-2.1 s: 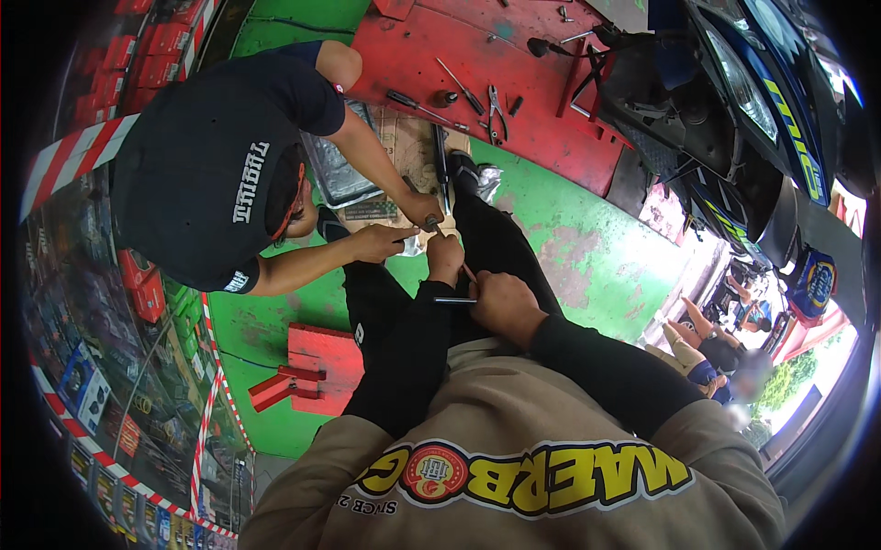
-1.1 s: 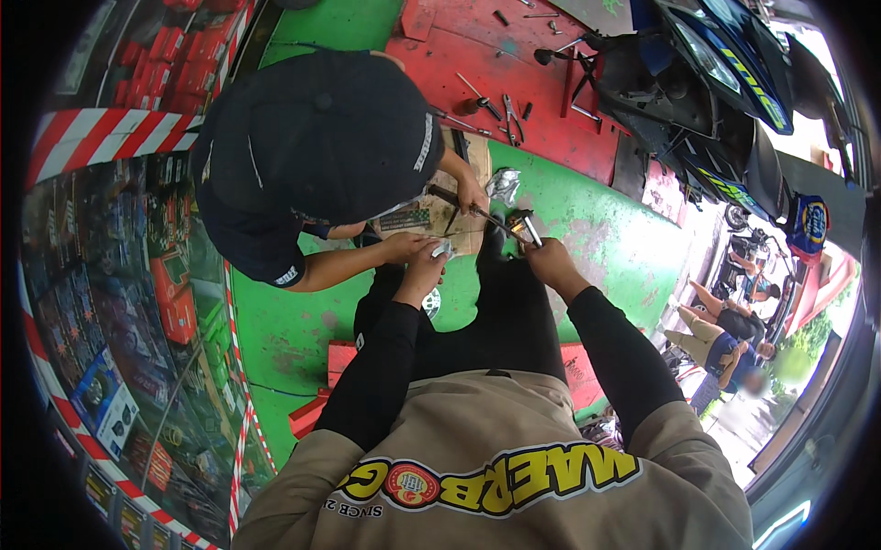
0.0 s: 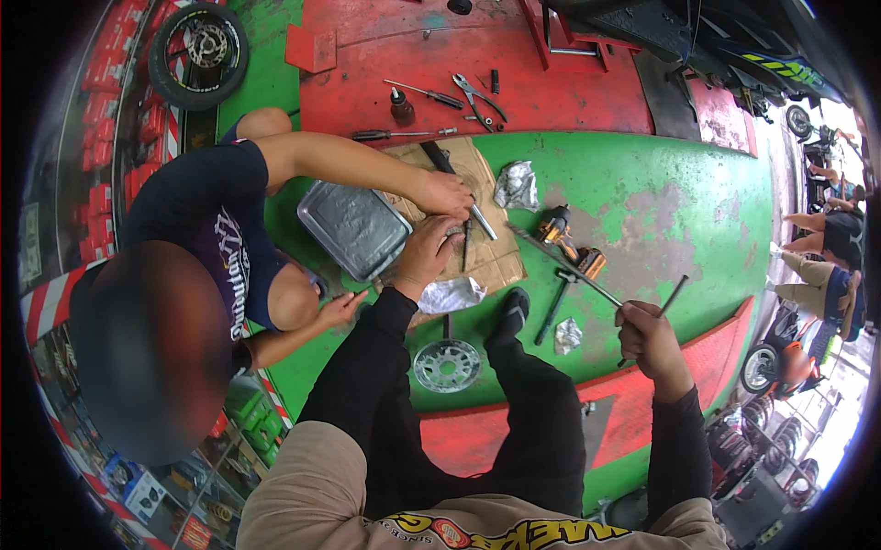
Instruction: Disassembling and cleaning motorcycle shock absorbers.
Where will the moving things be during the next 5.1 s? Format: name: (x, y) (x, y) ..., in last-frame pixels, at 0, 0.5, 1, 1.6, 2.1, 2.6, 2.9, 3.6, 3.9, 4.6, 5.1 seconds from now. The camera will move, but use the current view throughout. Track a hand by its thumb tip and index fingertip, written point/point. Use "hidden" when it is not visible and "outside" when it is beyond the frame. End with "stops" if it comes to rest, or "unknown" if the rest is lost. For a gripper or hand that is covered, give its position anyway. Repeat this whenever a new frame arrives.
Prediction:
black and chrome fork shock absorber: (452, 234) (441, 199) (445, 189) (449, 192) (411, 259) (371, 272) (366, 272) (368, 276) (378, 281) (379, 281) (366, 279)
metal T-handle wrench: (595, 286) (544, 257) (531, 247) (529, 245) (525, 246) (522, 238) (539, 242) (484, 240) (426, 231) (430, 228) (505, 209)
left hand: (462, 237)/(458, 224) (454, 185)/(453, 172) (461, 173)/(459, 159) (465, 194)/(453, 180) (420, 266)/(412, 250) (380, 279)/(370, 259) (375, 278)/(365, 259) (374, 285)/(365, 265) (388, 288)/(382, 269) (386, 290)/(382, 273) (374, 286)/(365, 270)
right hand: (629, 306)/(625, 324) (559, 270)/(556, 281) (545, 265)/(537, 269) (550, 266)/(548, 268) (531, 265)/(537, 258) (530, 266)/(530, 254) (545, 251)/(540, 245) (473, 252)/(481, 252) (421, 247)/(416, 236) (428, 246)/(426, 237) (494, 218)/(508, 208)

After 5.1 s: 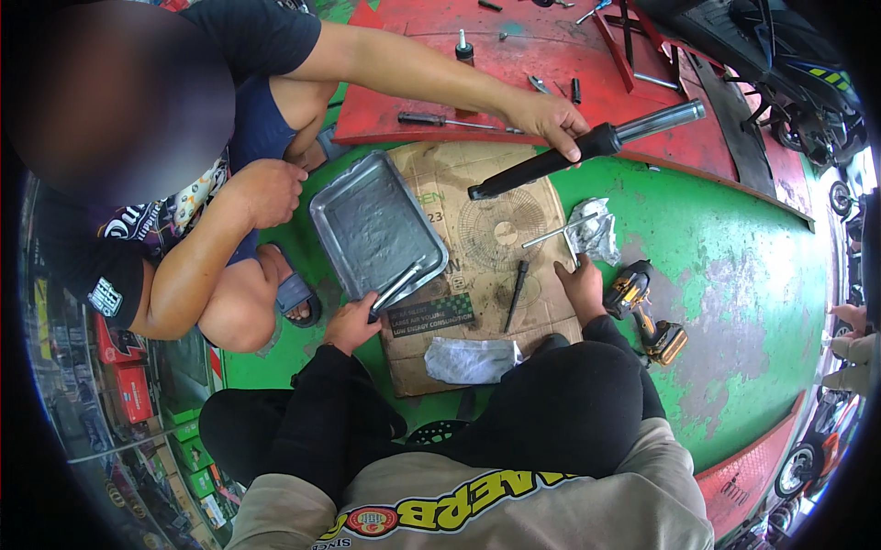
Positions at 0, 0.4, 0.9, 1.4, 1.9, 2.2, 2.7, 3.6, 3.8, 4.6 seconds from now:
metal T-handle wrench: (574, 257) (527, 263) (505, 273) (485, 278) (492, 276) (495, 275) (475, 287) (474, 288) (500, 267) (501, 280)
left hand: (380, 323)/(375, 299) (365, 324)/(360, 297) (371, 322)/(366, 297) (368, 327)/(362, 305) (368, 330)/(362, 309) (367, 329)/(362, 307) (368, 329)/(362, 306) (367, 330)/(361, 308) (366, 329)/(361, 307) (364, 326)/(356, 300)
right hand: (558, 265)/(578, 257) (525, 265)/(519, 271) (508, 276)/(509, 297) (484, 276)/(485, 294) (492, 273)/(490, 294) (498, 271)/(493, 287) (473, 288)/(477, 297) (471, 287)/(473, 306) (480, 282)/(478, 297) (502, 278)/(501, 300)

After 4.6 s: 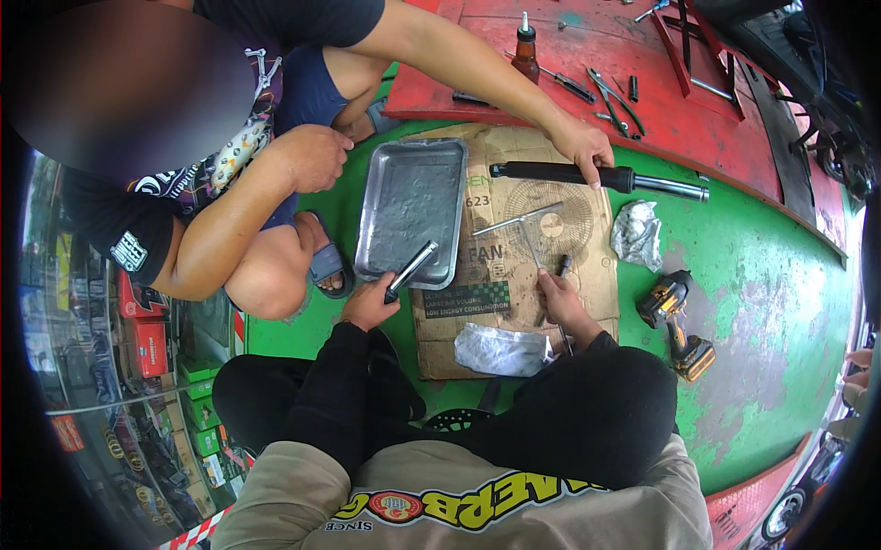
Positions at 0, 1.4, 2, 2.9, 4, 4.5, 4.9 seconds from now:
metal T-handle wrench: (541, 272) (513, 257) (498, 269) (512, 255) (519, 248) (519, 254) (565, 262)
right hand: (543, 271)/(539, 293) (502, 257)/(499, 276) (509, 264)/(506, 279) (509, 255)/(507, 271) (513, 248)/(508, 267) (518, 253)/(516, 276) (565, 264)/(560, 287)

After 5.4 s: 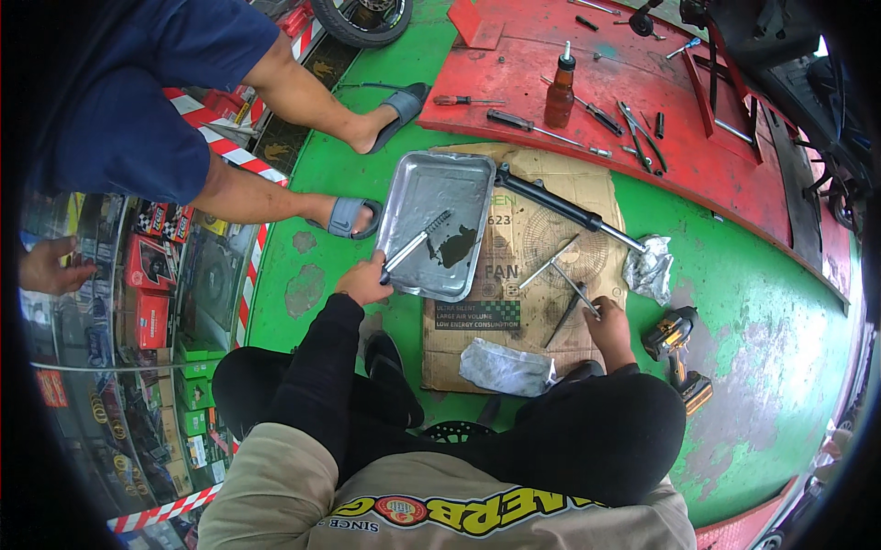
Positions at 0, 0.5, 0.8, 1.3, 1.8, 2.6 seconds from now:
black and chrome fork shock absorber: (384, 271) (396, 245) (407, 240) (407, 240) (402, 239) (395, 242)
metal T-handle wrench: (578, 291) (575, 301) (570, 309) stops
left hand: (388, 288)/(380, 261) (399, 262)/(392, 235) (407, 257)/(404, 227) (408, 261)/(405, 225) (403, 264)/(398, 226) (394, 261)/(386, 235)
right hand: (587, 310)/(596, 308) (596, 327)/(596, 318) (586, 343)/(585, 329) (583, 347)/(585, 334) (584, 355)/(598, 340) (583, 357)/(600, 337)

